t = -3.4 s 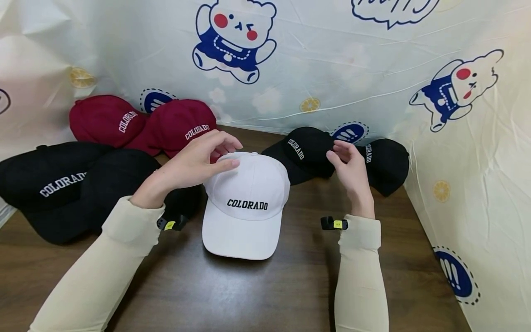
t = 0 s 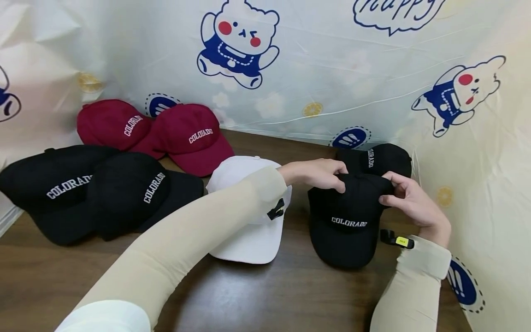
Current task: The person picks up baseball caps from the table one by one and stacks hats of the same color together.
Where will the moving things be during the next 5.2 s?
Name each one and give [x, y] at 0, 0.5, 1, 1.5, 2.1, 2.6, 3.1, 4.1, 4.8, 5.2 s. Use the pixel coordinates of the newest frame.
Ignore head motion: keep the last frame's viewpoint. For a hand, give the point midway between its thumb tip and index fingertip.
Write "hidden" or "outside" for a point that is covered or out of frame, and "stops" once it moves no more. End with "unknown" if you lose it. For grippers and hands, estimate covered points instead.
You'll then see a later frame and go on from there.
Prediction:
black Colorado baseball cap: [348, 214] [344, 213] [340, 210] stops
black Colorado baseball cap: [382, 159] [382, 159] [382, 159] [382, 159] [382, 159] [382, 159] [382, 159] [383, 171] [394, 174] [419, 165]
left hand: [339, 184] [335, 184] [332, 178] [328, 177] [324, 170] [331, 165] [344, 172] [335, 205] [332, 202] [327, 193]
right hand: [373, 194] [368, 183] [362, 178] [357, 177] [354, 177] [367, 172] [398, 168] [391, 176] [395, 166] [422, 154]

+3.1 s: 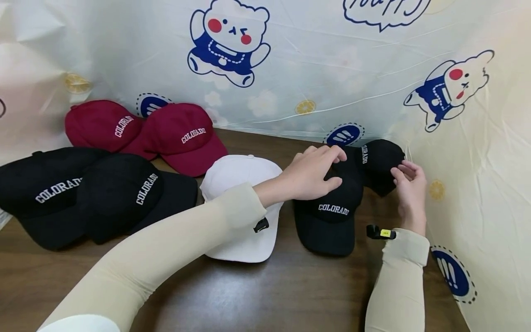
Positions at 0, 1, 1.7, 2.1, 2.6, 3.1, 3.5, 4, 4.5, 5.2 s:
black Colorado baseball cap: [377, 163] [373, 167] [381, 171] [401, 162] [400, 153] [359, 178] [335, 202] [331, 216] [333, 214] [335, 213]
left hand: [337, 170] [327, 202] [325, 200] [320, 190] [309, 172] [301, 159] [307, 159] [308, 173] [306, 180] [314, 174]
right hand: [391, 164] [384, 173] [388, 162] [414, 150] [419, 141] [384, 162] [360, 187] [358, 196] [366, 197] [363, 179]

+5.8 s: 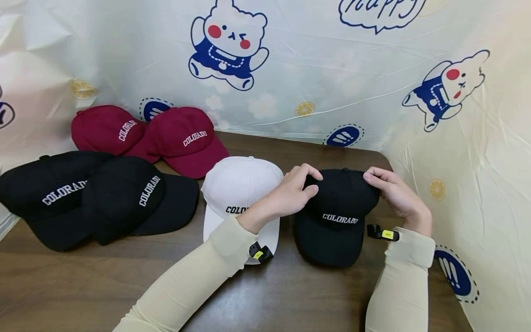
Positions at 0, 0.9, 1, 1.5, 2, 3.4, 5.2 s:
left hand: [312, 183] [315, 193] [316, 193] [315, 190] [309, 178] [159, 145] unknown
right hand: [358, 181] [350, 181] [350, 181] [350, 180] [356, 173] [309, 159] [262, 196]

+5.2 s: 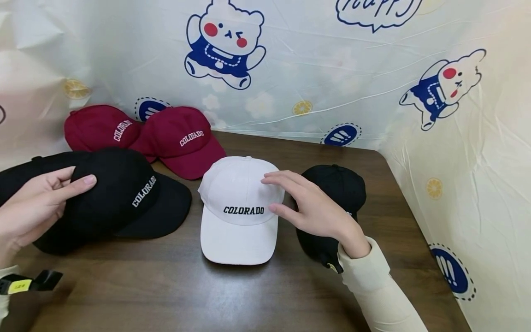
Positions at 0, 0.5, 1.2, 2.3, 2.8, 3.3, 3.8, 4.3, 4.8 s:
black Colorado baseball cap: hidden [123, 179] [144, 158] [288, 203] [311, 209] [325, 210] [339, 208] [338, 210] [334, 210]
right hand: [259, 196] [271, 186] [295, 166] [316, 161] [336, 182] [352, 184] [368, 187] [363, 190] [356, 189]

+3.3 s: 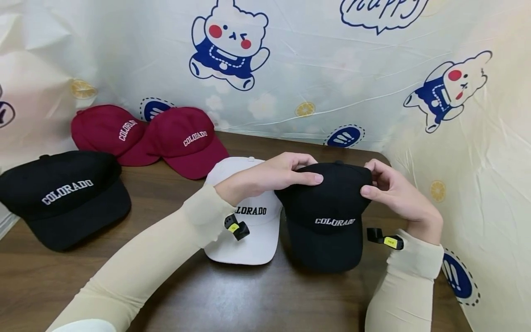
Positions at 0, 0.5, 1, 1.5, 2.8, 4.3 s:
black Colorado baseball cap: [328, 211] [341, 210] [341, 212] [336, 212] [335, 210] [336, 201]
left hand: [313, 177] [329, 174] [327, 177] [321, 177] [316, 186] [221, 140]
right hand: [355, 186] [371, 189] [366, 191] [359, 190] [357, 185] [333, 162]

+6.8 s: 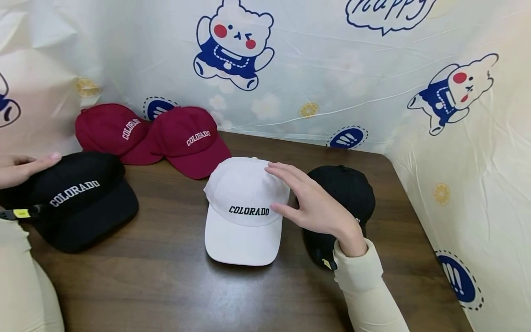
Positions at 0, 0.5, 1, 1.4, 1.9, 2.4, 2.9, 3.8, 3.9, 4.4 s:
black Colorado baseball cap: hidden hidden hidden [108, 183] [127, 176] [149, 198] [198, 230] [234, 242] [238, 243] [272, 233]

